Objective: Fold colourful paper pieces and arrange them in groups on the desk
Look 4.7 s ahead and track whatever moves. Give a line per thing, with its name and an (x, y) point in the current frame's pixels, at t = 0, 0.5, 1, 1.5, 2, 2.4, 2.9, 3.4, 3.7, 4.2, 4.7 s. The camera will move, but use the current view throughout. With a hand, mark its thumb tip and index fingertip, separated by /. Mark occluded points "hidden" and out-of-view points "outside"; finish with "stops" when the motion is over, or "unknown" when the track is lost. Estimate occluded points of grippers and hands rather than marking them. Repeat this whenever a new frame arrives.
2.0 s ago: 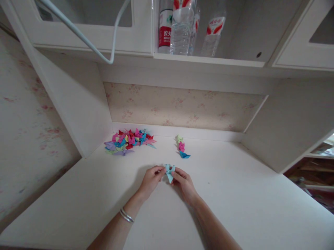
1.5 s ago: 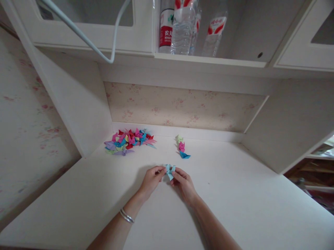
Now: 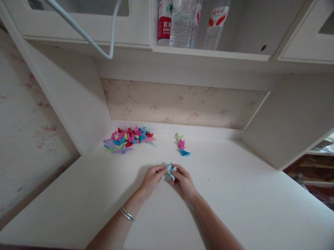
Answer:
light blue paper crane: (171, 171) (171, 172) (171, 173) (170, 174) (170, 174) (170, 173) (170, 174) (171, 173) (171, 173) (172, 173) (168, 158)
left hand: (168, 168)/(170, 171) (170, 168)/(170, 170) (170, 169)/(171, 170) (170, 169)/(170, 171) (169, 169)/(169, 172) (169, 169)/(168, 170) (169, 168)/(169, 171) (169, 168)/(169, 171) (169, 168)/(169, 170) (170, 170)/(169, 172) (165, 159)/(163, 159)
right hand: (172, 170)/(171, 166) (171, 171)/(169, 168) (170, 171)/(169, 169) (170, 172)/(169, 169) (169, 172)/(169, 170) (169, 172)/(168, 170) (169, 172)/(168, 170) (170, 172)/(168, 170) (170, 171)/(168, 170) (171, 169)/(168, 169) (181, 164)/(172, 169)

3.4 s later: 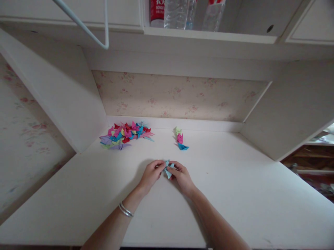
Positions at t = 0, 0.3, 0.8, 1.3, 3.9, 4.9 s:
light blue paper crane: (169, 169) (168, 169) (168, 169) (163, 155) (183, 131) (183, 131)
left hand: (167, 164)/(167, 166) (167, 164)/(168, 165) (168, 165)/(167, 167) (163, 154)/(161, 154) (178, 127)/(178, 127) (150, 160)/(151, 163)
right hand: (168, 167)/(166, 165) (168, 167)/(166, 165) (169, 165)/(166, 164) (179, 159)/(170, 164) (165, 164)/(160, 174) (159, 157)/(158, 155)

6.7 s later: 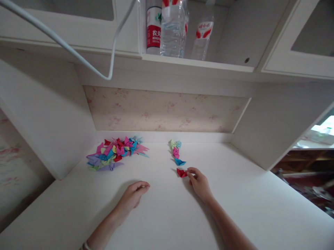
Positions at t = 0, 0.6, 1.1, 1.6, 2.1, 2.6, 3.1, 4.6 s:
left hand: (150, 187)/(150, 188) (149, 186)/(149, 188) (149, 187)/(149, 188) (149, 187)/(149, 189) (150, 188)/(149, 189) (151, 188)/(150, 189) (150, 188)/(150, 189) (120, 164)/(119, 161)
right hand: (188, 172)/(187, 170) (188, 166)/(186, 165) (190, 168)/(188, 166) (189, 169)/(186, 167) (190, 167)/(188, 166) (179, 178)/(182, 185) (180, 178)/(183, 185) (181, 180)/(183, 186)

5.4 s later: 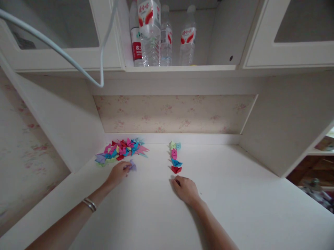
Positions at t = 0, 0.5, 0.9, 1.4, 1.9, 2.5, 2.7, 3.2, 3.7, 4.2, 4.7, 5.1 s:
lavender paper crane: (132, 166) (146, 179) (144, 179) (148, 185) (154, 190) (156, 183) (160, 177) (167, 174) (161, 170) (180, 151) (182, 155) (180, 154)
left hand: (131, 167)/(132, 166) (148, 176)/(147, 175) (147, 180)/(146, 178) (148, 182)/(149, 183) (152, 185)/(154, 188) (153, 180)/(154, 184) (163, 170)/(163, 172) (167, 174)/(168, 172) (160, 167)/(158, 170) (178, 150)/(177, 151) (180, 151)/(179, 152) (179, 153)/(180, 150)
right hand: (174, 180)/(176, 186) (173, 179)/(176, 186) (173, 179)/(175, 186) (173, 180)/(175, 187) (158, 188)/(158, 195) (163, 180)/(163, 187) (167, 177)/(165, 185) (173, 173)/(170, 175) (170, 176)/(168, 178) (166, 181)/(164, 182) (162, 183)/(160, 186) (163, 187)/(159, 190)

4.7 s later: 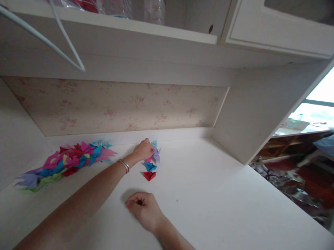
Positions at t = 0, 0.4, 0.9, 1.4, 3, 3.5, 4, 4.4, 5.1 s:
bright pink paper crane: (72, 162) (72, 162) (72, 162) (72, 162) (72, 163) (103, 185) (116, 202) (113, 209) (111, 205)
left hand: (154, 152)/(154, 153) (153, 154)/(155, 150) (122, 182)/(120, 184) (93, 209)/(75, 227) unknown
right hand: (126, 204)/(124, 207) (128, 208)/(123, 213) (126, 212)/(121, 217) (119, 212)/(121, 216) (57, 172)/(63, 170) (92, 187)/(100, 186) (108, 204)/(121, 185) (108, 202)/(118, 190) (106, 202)/(104, 210)

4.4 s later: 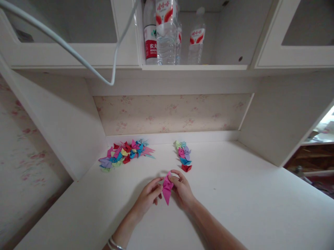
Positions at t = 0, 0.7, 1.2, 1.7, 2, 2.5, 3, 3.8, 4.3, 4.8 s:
bright pink paper crane: (168, 187) (165, 184) (164, 182) (162, 180) (162, 180) (162, 181) (162, 182) (171, 175) (200, 145) (195, 146)
left hand: (164, 186)/(165, 179) (163, 186)/(165, 185) (162, 184)/(164, 185) (161, 182)/(163, 184) (161, 183)/(164, 186) (160, 184)/(163, 185) (161, 185)/(163, 185) (160, 184)/(160, 182) (161, 187)/(162, 189) (160, 183)/(162, 186)
right hand: (171, 177)/(172, 172) (168, 177)/(166, 183) (171, 174)/(165, 187) (166, 178)/(162, 180) (165, 179)/(162, 181) (165, 180)/(163, 181) (165, 181)/(163, 182) (175, 174)/(174, 176) (201, 144)/(200, 146) (196, 145)/(195, 146)

